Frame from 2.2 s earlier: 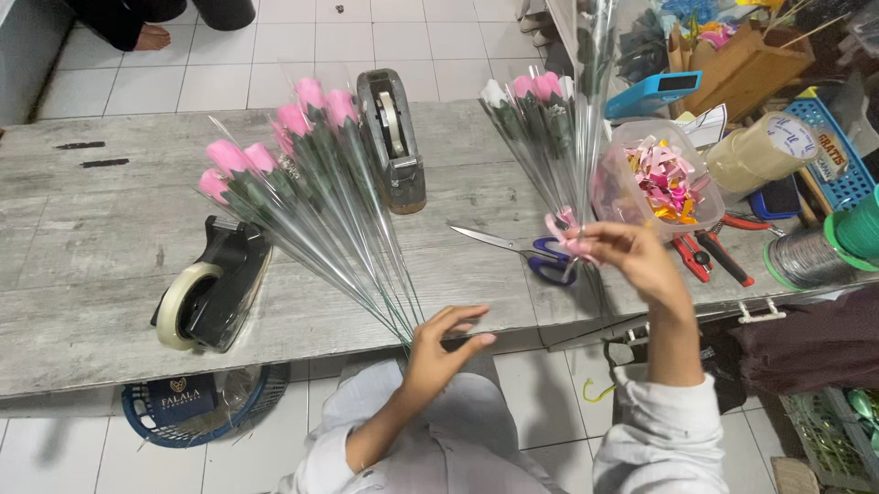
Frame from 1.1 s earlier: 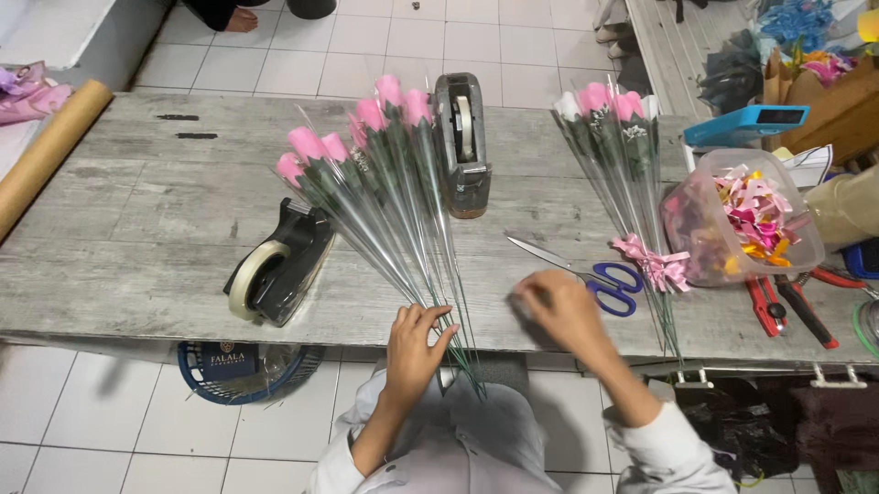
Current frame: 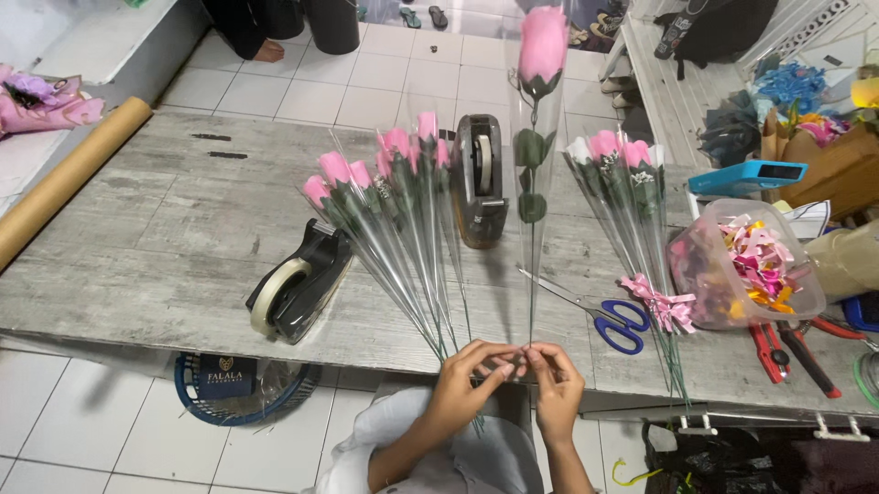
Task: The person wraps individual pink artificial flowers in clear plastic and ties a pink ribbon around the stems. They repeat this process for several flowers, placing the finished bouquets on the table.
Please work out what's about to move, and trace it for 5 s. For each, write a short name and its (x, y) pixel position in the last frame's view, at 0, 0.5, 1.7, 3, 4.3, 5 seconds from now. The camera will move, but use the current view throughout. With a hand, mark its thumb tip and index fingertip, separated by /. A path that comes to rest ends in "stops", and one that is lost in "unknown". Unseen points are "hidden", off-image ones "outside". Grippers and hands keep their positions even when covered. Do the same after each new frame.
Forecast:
pink rose in clear sleeve: (533, 199) (581, 226) (565, 228) (678, 272) (660, 262) (657, 258)
left hand: (506, 369)/(519, 349) (540, 377)/(543, 374) (553, 370)/(561, 371) (573, 392)/(577, 402) (573, 388)/(574, 400) (568, 382)/(565, 395)
right hand: (531, 351)/(526, 352) (537, 383)/(532, 380) (763, 278)/(745, 271) (772, 273)/(766, 248) (746, 280)/(726, 291) (741, 249)/(749, 280)

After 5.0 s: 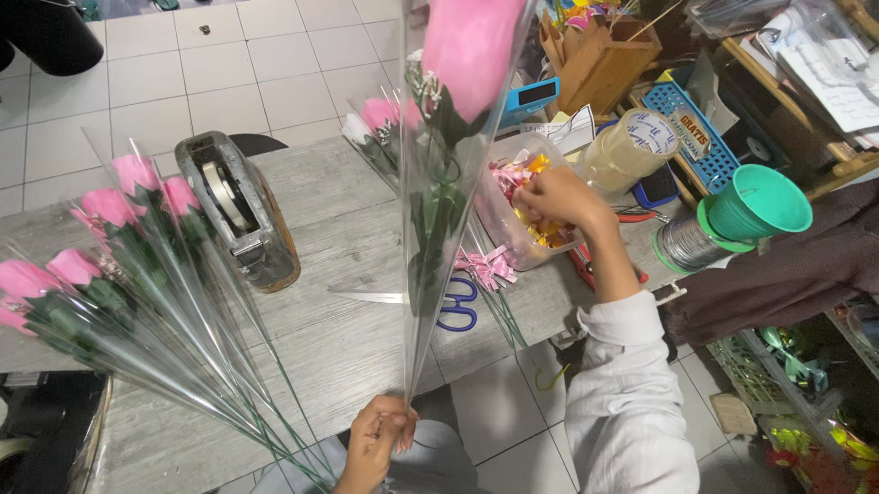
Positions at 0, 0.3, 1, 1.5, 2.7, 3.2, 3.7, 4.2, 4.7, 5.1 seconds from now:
pink rose in clear sleeve: (434, 247) (445, 248) (375, 230) (227, 271) (207, 273) (251, 249) (282, 247) (317, 268) (301, 281) (288, 281)
pink ribbon bow: hidden (531, 195) (540, 157) (341, 441) (296, 462) outside (283, 473) (247, 476) (265, 480) (265, 480)
left hand: (400, 411)/(402, 426) (398, 413)/(410, 419) (385, 409)/(393, 412) (348, 440)/(342, 425) (305, 443)/(305, 445) (257, 447)/(274, 440) (269, 449)/(285, 436) (267, 462)/(275, 470) (282, 454)/(284, 469) (270, 464)/(283, 470)
right hand: (520, 192)/(535, 220) (529, 174)/(536, 191) (533, 164)/(544, 158) (328, 476)/(329, 460) (294, 473)/(293, 468) outside outside outside outside (287, 483)/outside

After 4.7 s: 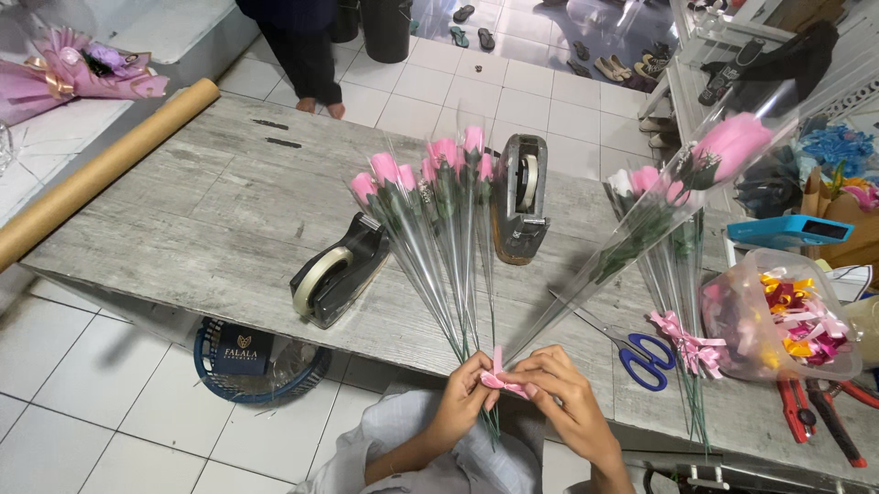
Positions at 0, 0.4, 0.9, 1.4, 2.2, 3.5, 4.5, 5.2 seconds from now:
pink rose in clear sleeve: (614, 257) (602, 252) (616, 260) (638, 270) (672, 327) (668, 322) (669, 321) (688, 364)
pink ribbon bow: (497, 377) (495, 378) (504, 381) (509, 380) (508, 382) (507, 388) (508, 390) (511, 400)
left hand: (499, 372)/(490, 384) (495, 371)/(493, 384) (496, 377)/(495, 388) (503, 382)/(503, 388) (513, 391)/(504, 398) (507, 391)/(505, 398) (510, 397)/(510, 402) (509, 406)/(505, 412)
right hand: (527, 387)/(498, 375) (521, 388)/(497, 376) (522, 390)/(502, 377) (519, 386)/(520, 380) (517, 388)/(516, 386) (521, 395)/(508, 384) (528, 393)/(505, 373) (523, 408)/(524, 399)

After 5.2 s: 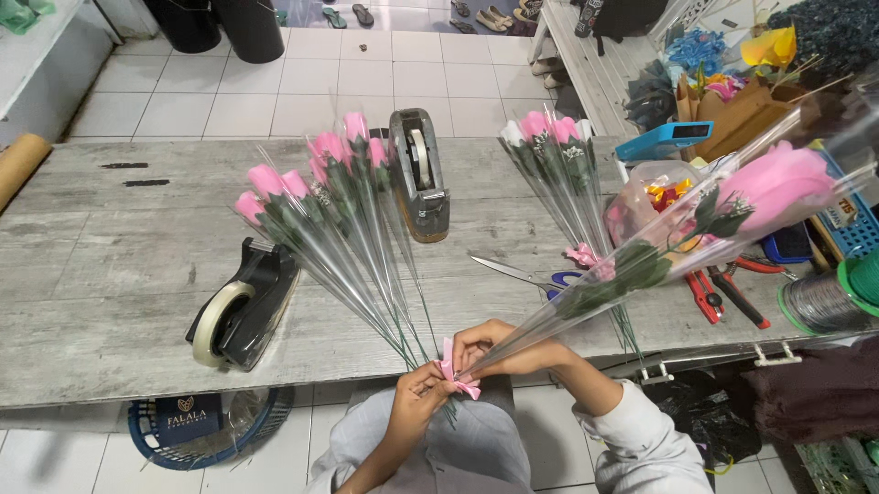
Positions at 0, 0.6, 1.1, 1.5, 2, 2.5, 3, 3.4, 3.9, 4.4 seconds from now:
pink rose in clear sleeve: (597, 291) (589, 290) (584, 290) (582, 280) (546, 249) (534, 246) (544, 251) (543, 255) (513, 238) (546, 259)

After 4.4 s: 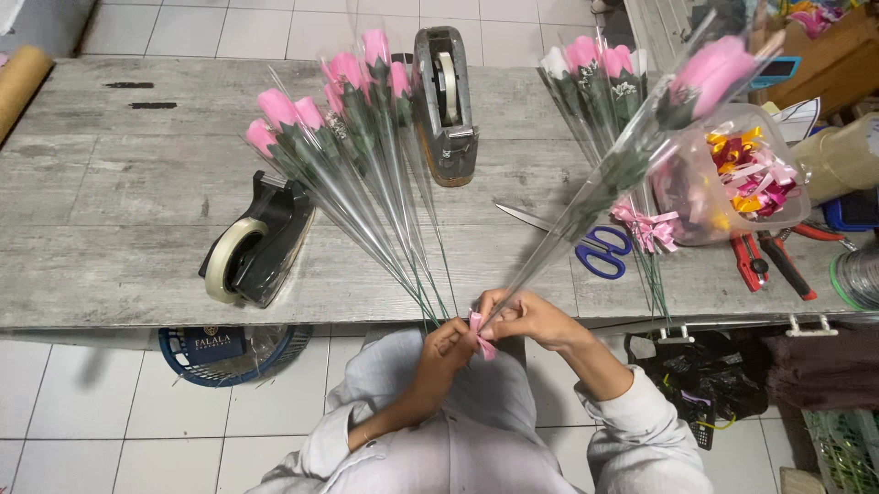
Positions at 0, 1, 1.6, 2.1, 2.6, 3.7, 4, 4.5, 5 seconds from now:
pink rose in clear sleeve: (584, 206) (571, 189) (531, 163) (536, 162) (521, 172) (522, 161) (506, 160) (532, 176) (541, 179)
pink ribbon bow: (479, 335) (478, 331) (474, 317) (474, 319) (471, 316) (471, 308) stops
left hand: (473, 330)/(476, 349) (471, 328)/(468, 350) (472, 324)/(470, 342) (468, 326)/(467, 341) (471, 324)/(466, 340) (474, 314)/(476, 333) (468, 313)/(476, 332) (461, 315)/(474, 334) (470, 319)/(479, 334)
right hand: (481, 335)/(483, 328) (484, 332)/(479, 327) (479, 322)/(486, 330) (477, 316)/(474, 317) (477, 318)/(475, 314) (475, 327)/(474, 305) (472, 320)/(470, 306) (471, 316)/(470, 308) (475, 318)/(475, 317)

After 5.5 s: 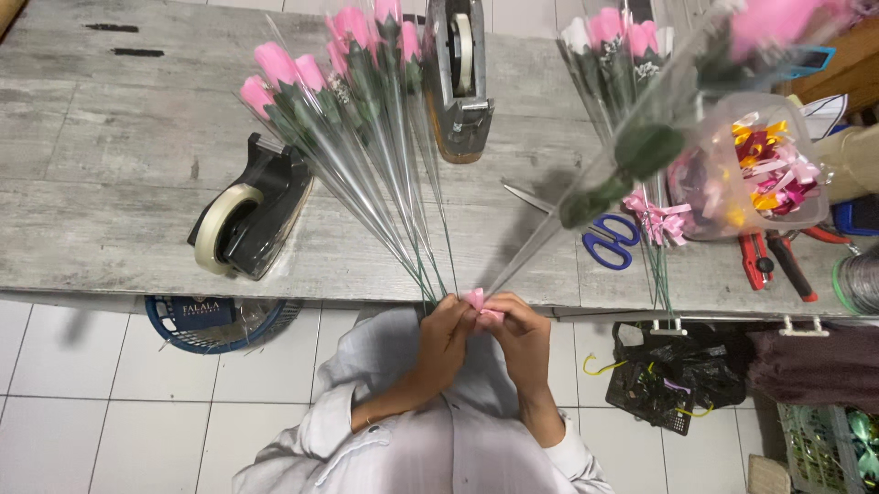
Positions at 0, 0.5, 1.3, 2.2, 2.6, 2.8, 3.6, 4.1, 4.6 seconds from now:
pink rose in clear sleeve: (591, 203) (593, 198) (733, 121) (645, 116) stops
pink ribbon bow: (481, 305) (497, 310) (672, 247) (644, 213) (654, 215) stops
pink rose in clear sleeve: (347, 167) (347, 167) (347, 167) (347, 167) (347, 167) (349, 169) (334, 141) (465, 93) (619, 135)
left hand: (470, 308)/(477, 327) (492, 316)/(492, 344) (474, 298)/(477, 287) (420, 276)/(403, 286) (419, 279)/(411, 286) (414, 281)/(412, 281) (418, 291)/(416, 290) (472, 282)/(478, 284) (536, 315)/(543, 324)
right hand: (475, 315)/(476, 311) (499, 316)/(501, 323) (681, 249)/(679, 247) (611, 228)/(627, 217) (431, 273)/(429, 265) (411, 275)/(410, 268) (463, 258)/(464, 253) (730, 234)/(723, 231) (774, 209)/(751, 214)

